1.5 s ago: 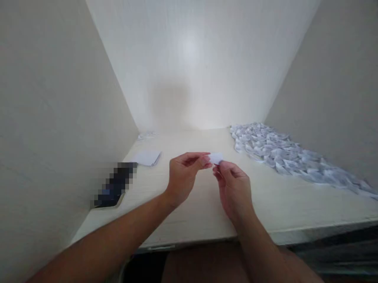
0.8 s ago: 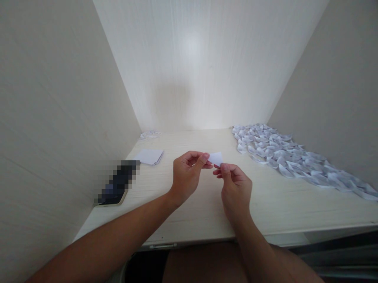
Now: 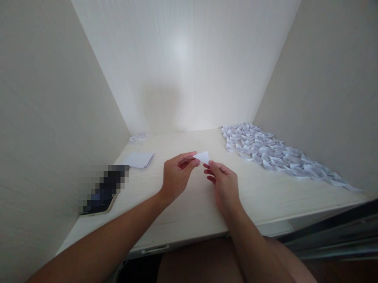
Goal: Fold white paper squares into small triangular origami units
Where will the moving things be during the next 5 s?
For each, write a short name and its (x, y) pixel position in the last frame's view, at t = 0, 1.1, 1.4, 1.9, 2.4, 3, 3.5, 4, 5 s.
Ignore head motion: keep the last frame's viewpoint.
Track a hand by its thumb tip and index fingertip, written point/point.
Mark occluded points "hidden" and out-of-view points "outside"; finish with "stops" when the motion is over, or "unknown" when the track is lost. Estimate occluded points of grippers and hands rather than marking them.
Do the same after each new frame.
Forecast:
small folded white paper: (203, 157) (207, 159) (207, 159) (209, 159) (211, 160) (207, 159) (203, 160) (205, 163) (202, 166)
left hand: (200, 160)/(197, 152) (204, 162)/(199, 156) (204, 163)/(200, 156) (205, 164)/(201, 159) (205, 166)/(204, 161) (197, 162)/(199, 158) (195, 161)/(199, 158) (204, 164)/(204, 165) (203, 161)/(199, 158)
right hand: (209, 160)/(206, 165) (205, 162)/(210, 157) (206, 162)/(210, 157) (211, 161)/(212, 155) (213, 160)/(211, 157) (210, 164)/(203, 162) (203, 161)/(194, 165) (200, 164)/(192, 170) (202, 168)/(197, 176)

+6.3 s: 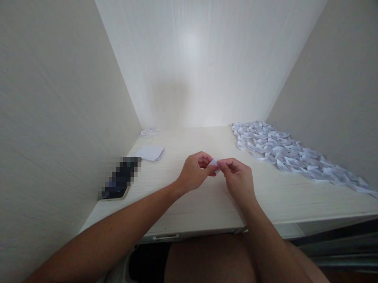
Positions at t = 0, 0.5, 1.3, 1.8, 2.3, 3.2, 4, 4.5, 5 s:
small folded white paper: (214, 164) (214, 169) hidden hidden (214, 161) (212, 168) (214, 170) (215, 173) (213, 170)
left hand: (224, 166)/(213, 164) (223, 175)/(212, 164) unknown

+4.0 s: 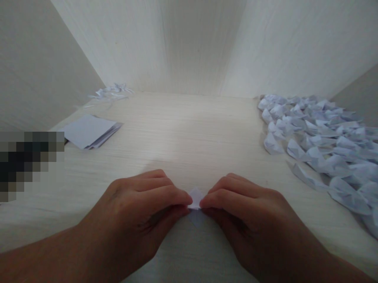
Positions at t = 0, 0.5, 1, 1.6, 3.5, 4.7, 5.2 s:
small folded white paper: (196, 204) (196, 208) (194, 199) (195, 205) (194, 202) (185, 208) (201, 221)
left hand: (192, 204)/(195, 210) (185, 201)/(195, 209) (183, 200)/(188, 211) (182, 196)/(192, 203) (177, 217)/(191, 203) (193, 210)/(153, 215) (191, 223)/(200, 228)
right hand: (214, 204)/(200, 220) (211, 200)/(205, 220) (208, 195)/(204, 210) (204, 190)/(199, 201) (215, 219)/(202, 204) (208, 221)/(213, 228) (208, 229)/(191, 226)

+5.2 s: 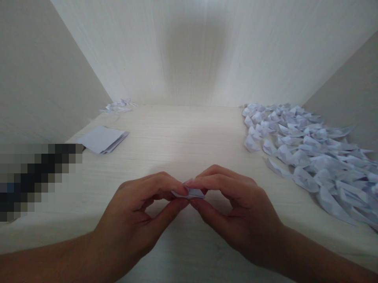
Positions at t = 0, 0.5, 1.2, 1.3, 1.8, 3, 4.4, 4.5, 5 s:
small folded white paper: (190, 193) (186, 190) (184, 191) (185, 190) (184, 190) (187, 190) (187, 182) (185, 178) (174, 170)
left hand: (184, 198)/(190, 199) (180, 195)/(190, 189) (184, 194)/(191, 184) (184, 192)/(192, 184) (187, 194)/(194, 186) (188, 188)/(188, 193) (181, 176)/(186, 169) (178, 173)/(185, 167) (165, 167)/(171, 162)
right hand: (195, 198)/(182, 191) (192, 196)/(179, 187) (189, 195)/(182, 192) (190, 192)/(183, 190) (190, 191)/(186, 192) (189, 191)/(184, 198) (193, 192)/(190, 175) (189, 188)/(190, 175) (179, 173)/(184, 167)

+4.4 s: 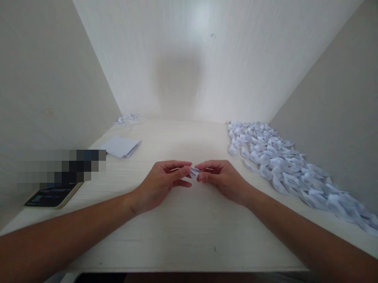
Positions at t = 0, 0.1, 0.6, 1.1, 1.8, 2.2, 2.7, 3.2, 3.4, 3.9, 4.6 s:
small folded white paper: (194, 172) (193, 170) (187, 164) (186, 165) (189, 173) (186, 180) (186, 182) (185, 183) (186, 182) (186, 182) (189, 180)
left hand: (191, 168)/(193, 165) (190, 166)/(192, 163) (184, 161)/(185, 159) (184, 164)/(187, 158) (185, 171)/(186, 163) (183, 181)/(187, 170) (183, 186)/(187, 176) (182, 185)/(185, 177) (185, 184)/(186, 178) (186, 183)/(187, 177) (190, 182)/(189, 176)
right hand: (198, 177)/(194, 169) (196, 175)/(195, 169) (191, 165)/(192, 163) (191, 166)/(195, 161) (193, 176)/(195, 167) (186, 185)/(190, 178) (187, 185)/(192, 181) (187, 188)/(186, 182) (186, 185)/(186, 181) (185, 185)/(189, 183) (184, 183)/(189, 178)

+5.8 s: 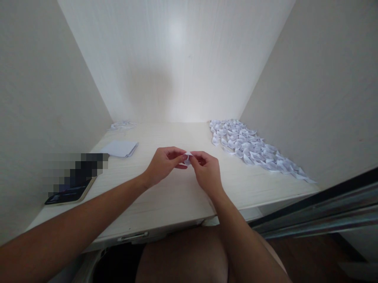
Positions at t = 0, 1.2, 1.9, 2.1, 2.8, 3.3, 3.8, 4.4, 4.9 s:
small folded white paper: (187, 159) (184, 161) (182, 160) (183, 160) (183, 162) (185, 163) (183, 160) (181, 160) (187, 170)
left hand: (191, 156)/(188, 156) (189, 157)/(186, 160) (184, 156)/(183, 161) (184, 156)/(185, 159) (189, 161)/(187, 162) (191, 163)/(188, 163) (187, 164)/(187, 159) (185, 161)/(184, 152) (185, 170)/(182, 169)
right hand: (189, 156)/(187, 155) (187, 157)/(185, 161) (186, 158)/(183, 161) (187, 158)/(184, 160) (187, 162)/(183, 163) (188, 163)/(185, 162) (187, 162)/(184, 161) (188, 161)/(184, 161) (190, 172)/(189, 171)

